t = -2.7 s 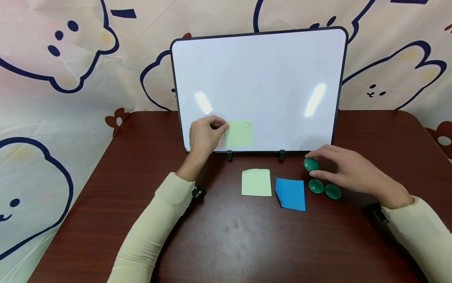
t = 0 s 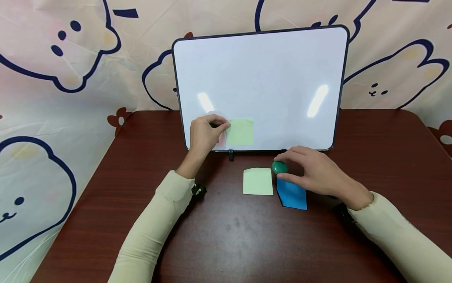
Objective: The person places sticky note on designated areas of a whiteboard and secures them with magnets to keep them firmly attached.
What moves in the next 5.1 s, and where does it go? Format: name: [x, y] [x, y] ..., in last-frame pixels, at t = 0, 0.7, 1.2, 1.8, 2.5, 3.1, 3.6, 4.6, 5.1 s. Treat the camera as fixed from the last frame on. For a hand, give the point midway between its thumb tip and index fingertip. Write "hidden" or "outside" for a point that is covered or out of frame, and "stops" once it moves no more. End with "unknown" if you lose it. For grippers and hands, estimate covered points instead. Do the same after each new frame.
round green magnet: [279, 167] [272, 168] [266, 169] [259, 170] [247, 173] [238, 176] [233, 180] [234, 162] [236, 147]
blue sticky note: [292, 193] [292, 193] [292, 193] [292, 193] [292, 193] [287, 203] [286, 206] [282, 197] [283, 190]
right hand: [273, 170] [266, 172] [259, 172] [253, 173] [240, 176] [231, 178] [226, 182] [227, 163] [230, 150]

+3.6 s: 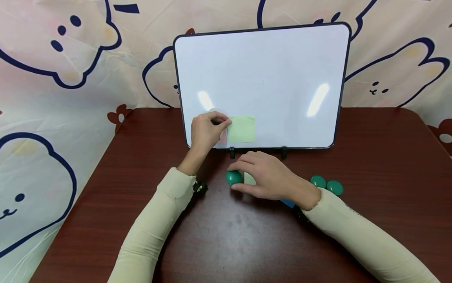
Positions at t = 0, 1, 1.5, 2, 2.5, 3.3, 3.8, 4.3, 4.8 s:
round green magnet: [234, 178] [236, 159] [238, 145] [237, 137] [234, 127] [238, 123] [240, 122] stops
light green sticky note: [242, 129] [241, 129] [240, 127] [239, 123] [235, 136] stops
blue sticky note: [289, 203] [285, 194] [288, 187] stops
right hand: [227, 180] [229, 161] [232, 147] [231, 138] [228, 128] [231, 124] [234, 122] stops

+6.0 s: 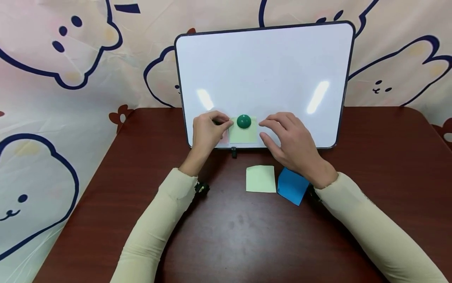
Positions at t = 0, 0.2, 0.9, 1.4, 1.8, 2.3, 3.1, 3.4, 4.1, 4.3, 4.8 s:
light green sticky note: [261, 178] [261, 178] [261, 178] [261, 178] [261, 178] [261, 178] [261, 179] [260, 179] [254, 182] [254, 181] [252, 175]
left hand: [227, 121] [226, 122] [232, 139] [231, 152] [229, 163] [240, 167] [245, 172] [244, 172] [241, 170] [240, 169] [238, 162]
right hand: [257, 130] [262, 134] [264, 168] [276, 175] [297, 173] [311, 184] [307, 187] [314, 184] [315, 181] stops

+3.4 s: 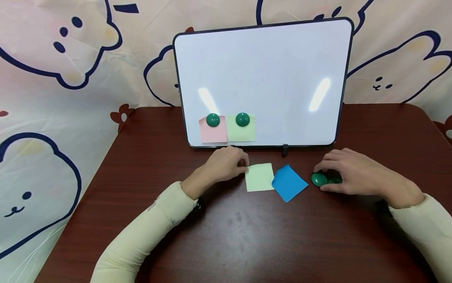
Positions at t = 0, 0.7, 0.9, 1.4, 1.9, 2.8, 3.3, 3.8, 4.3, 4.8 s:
round green magnet: [319, 179] [318, 176] [318, 174] [319, 174] [320, 174] [320, 173] [322, 173] [321, 173] [322, 172] [323, 167]
light green sticky note: [259, 177] [253, 180] [253, 178] [250, 173] [252, 169] [252, 165] [258, 159] [261, 156] [263, 146] [270, 141]
left hand: [243, 170] [239, 168] [239, 167] [237, 160] [237, 157] [237, 152] [243, 149] [246, 144] [247, 136] [253, 129]
right hand: [313, 182] [313, 179] [313, 177] [314, 177] [314, 177] [315, 175] [316, 175] [316, 175] [315, 174] [318, 170]

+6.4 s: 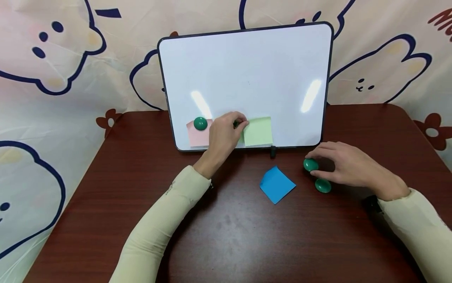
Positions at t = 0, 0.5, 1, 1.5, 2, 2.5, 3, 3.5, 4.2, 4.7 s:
round green magnet: [311, 164] [311, 164] [310, 164] [308, 163] [300, 163] [299, 153] [290, 154] [283, 151] [273, 151] [266, 149]
right hand: [306, 167] [305, 167] [306, 167] [303, 165] [296, 165] [294, 156] [285, 157] [278, 154] [268, 153] [261, 152]

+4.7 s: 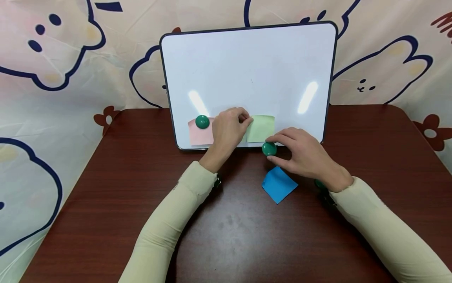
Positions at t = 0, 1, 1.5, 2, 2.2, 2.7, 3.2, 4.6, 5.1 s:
round green magnet: [269, 149] [267, 135] [261, 121] stops
right hand: [264, 151] [263, 137] [257, 124] [257, 118] [256, 119] [255, 119] [256, 119] [257, 119] [269, 123]

